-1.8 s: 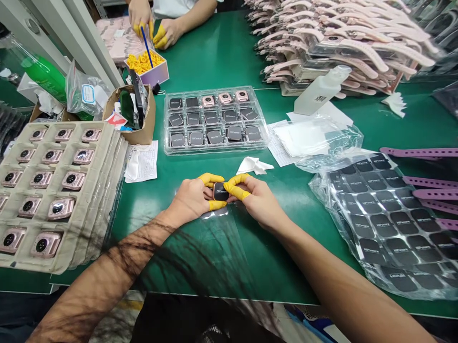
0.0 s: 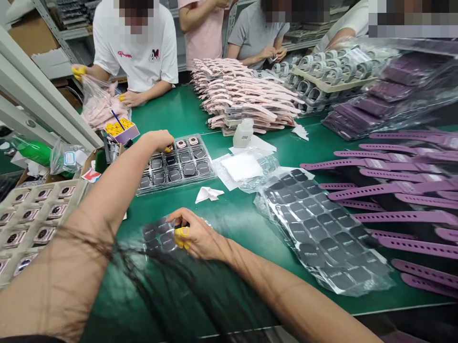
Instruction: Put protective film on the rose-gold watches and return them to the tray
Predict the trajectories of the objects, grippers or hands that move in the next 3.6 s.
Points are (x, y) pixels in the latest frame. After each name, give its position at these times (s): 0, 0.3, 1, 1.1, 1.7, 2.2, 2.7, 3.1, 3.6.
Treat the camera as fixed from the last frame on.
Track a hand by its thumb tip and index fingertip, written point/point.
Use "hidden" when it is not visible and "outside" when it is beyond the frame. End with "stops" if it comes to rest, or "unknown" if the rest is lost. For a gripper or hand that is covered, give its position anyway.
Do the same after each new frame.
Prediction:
rose-gold watch: (169, 147) (163, 144) (162, 222) (162, 217) (164, 225) (162, 211) (161, 214) (171, 220) (179, 227)
crumpled white wipe: (208, 194) (208, 194) (208, 194) (208, 194) (174, 222) (208, 196) stops
black protective film: hidden hidden hidden hidden hidden hidden (180, 232) (197, 226) (181, 227)
left hand: (171, 150)/(170, 145) (170, 149)/(171, 144) (171, 228)/(174, 211) (175, 229)/(172, 207) (182, 235)/(180, 213) (175, 224)/(168, 205) (173, 222)/(171, 209) (183, 232)/(178, 211) (187, 240)/(187, 218)

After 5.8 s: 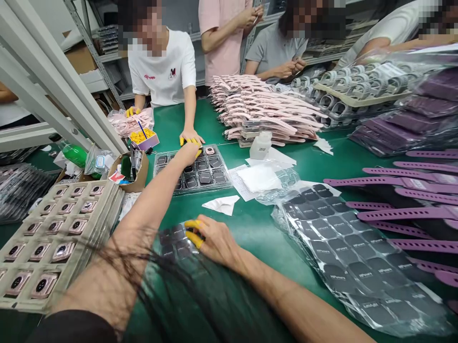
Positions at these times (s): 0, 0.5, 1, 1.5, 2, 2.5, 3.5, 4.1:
rose-gold watch: hidden (187, 236) (186, 221) (191, 224) (180, 213) (181, 213) (190, 217) (202, 234)
small clear sheet of black films: (185, 259) (185, 259) (185, 259) (185, 259) (183, 259) (182, 262) (203, 267) (202, 264)
crumpled white wipe: (222, 204) (222, 204) (222, 204) (205, 205) (215, 205) stops
black protective film: hidden hidden hidden hidden hidden hidden (195, 249) (197, 233)
right hand: (191, 230)/(185, 223) (202, 237)/(194, 232) (214, 213)/(219, 205) (204, 213)/(205, 214) (181, 242)/(180, 235) (190, 243)/(191, 248) (200, 238)/(204, 243) (193, 227)/(200, 225)

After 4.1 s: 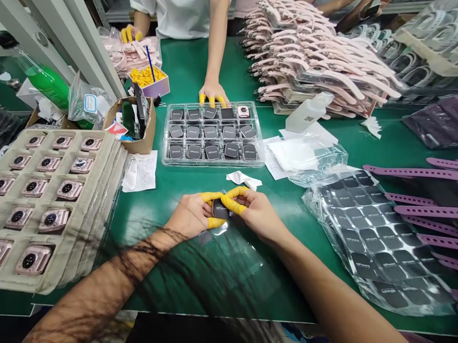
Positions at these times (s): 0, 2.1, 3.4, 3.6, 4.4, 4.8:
rose-gold watch: (220, 210) (235, 108) stops
rose-gold watch: (243, 111) (244, 135) (213, 197) (214, 200) (206, 189) (206, 190)
crumpled white wipe: (244, 179) (244, 179) (231, 172) (227, 196) (258, 184) (258, 184)
left hand: (223, 223)/(227, 198) (265, 127)/(254, 126) (224, 215)/(216, 191) (223, 219)/(215, 194) (222, 208)/(204, 183) (225, 211)/(206, 183)
right hand: (219, 204)/(223, 201) (260, 187)/(266, 173) (241, 177)/(241, 174) (227, 194)/(229, 196) (221, 196)/(219, 184) (229, 193)/(222, 190)

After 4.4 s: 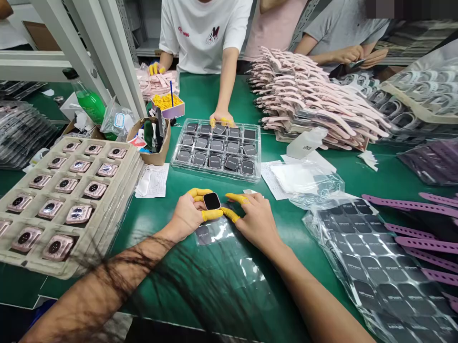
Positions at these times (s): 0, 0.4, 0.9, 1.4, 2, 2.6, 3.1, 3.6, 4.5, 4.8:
rose-gold watch: (212, 201) (212, 203) (212, 201) (223, 216) (222, 215) (222, 216) (219, 211) (221, 215) stops
black protective film: hidden hidden (252, 226) (223, 216) (223, 215) (222, 216) (219, 211) (221, 215) stops
left hand: (227, 219)/(211, 195) (230, 222)/(213, 196) (225, 216)/(212, 195) (226, 230)/(224, 210) (223, 229)/(224, 208) (225, 230)/(225, 210) (229, 227)/(219, 203) (231, 230)/(222, 211) stops
right hand: (226, 210)/(225, 198) (233, 207)/(227, 204) (237, 226)/(238, 229) (223, 212)/(228, 210) (225, 211)/(228, 210) (223, 211)/(227, 211) (226, 222)/(219, 204) (220, 212)/(221, 208) (226, 217)/(222, 213) (225, 217)/(222, 213)

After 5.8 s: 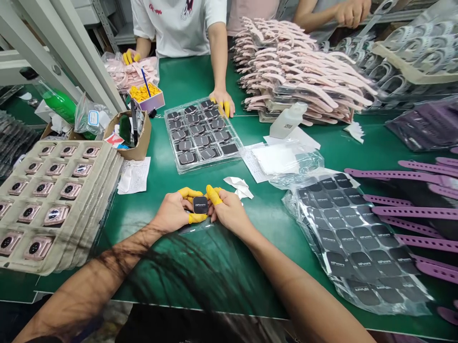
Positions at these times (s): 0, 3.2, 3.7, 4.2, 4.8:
rose-gold watch: (91, 152) (233, 153) (224, 153) (209, 169) (187, 194)
rose-gold watch: (82, 170) (216, 155) (214, 156) stops
beige tray of watches: (44, 191) (196, 148) (192, 145) stops
crumpled white wipe: (239, 187) (239, 187) (236, 182) (231, 180) (231, 180)
right hand: (203, 201)/(207, 208) (260, 170)/(252, 164) (246, 187)/(241, 184) (234, 186)/(230, 178) (213, 213)/(219, 207)

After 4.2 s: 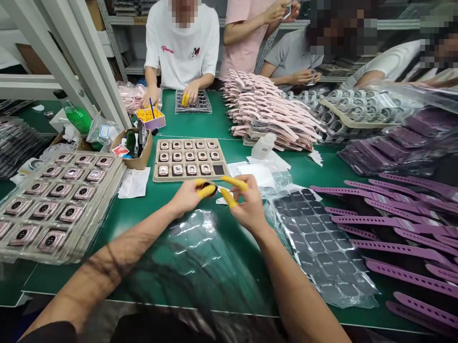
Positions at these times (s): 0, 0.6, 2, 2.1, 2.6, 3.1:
rose-gold watch: (205, 177) (181, 195) (168, 185) (169, 185) (167, 183) (188, 206)
small clear sheet of black films: (197, 244) (197, 244) (197, 244) (197, 244) (194, 240) (197, 235)
black protective film: hidden hidden (170, 220) (170, 220) (171, 220) (190, 234)
right hand: (224, 192)/(220, 186) (205, 216)/(211, 212) (182, 222)/(177, 211) (175, 229)/(170, 215) (179, 217)/(174, 218) (195, 228)/(197, 228)

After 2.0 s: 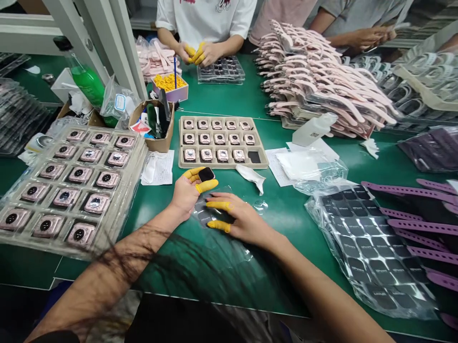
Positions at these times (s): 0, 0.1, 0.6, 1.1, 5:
rose-gold watch: (206, 174) (207, 175) (209, 174) (229, 201) (279, 150)
small clear sheet of black films: (223, 232) (223, 232) (226, 235) (236, 233) (236, 233)
crumpled white wipe: (251, 177) (251, 177) (251, 177) (251, 177) (250, 168)
black protective film: (205, 216) (205, 216) (204, 214) (248, 242) (279, 150)
left hand: (219, 183)/(206, 170) (219, 183)/(207, 170) (226, 187)/(209, 166) (239, 217)/(231, 194) unknown
right hand: (217, 217)/(211, 204) (208, 224)/(202, 208) (210, 210)/(204, 211) (246, 232)/(249, 232) (274, 178)/(271, 170)

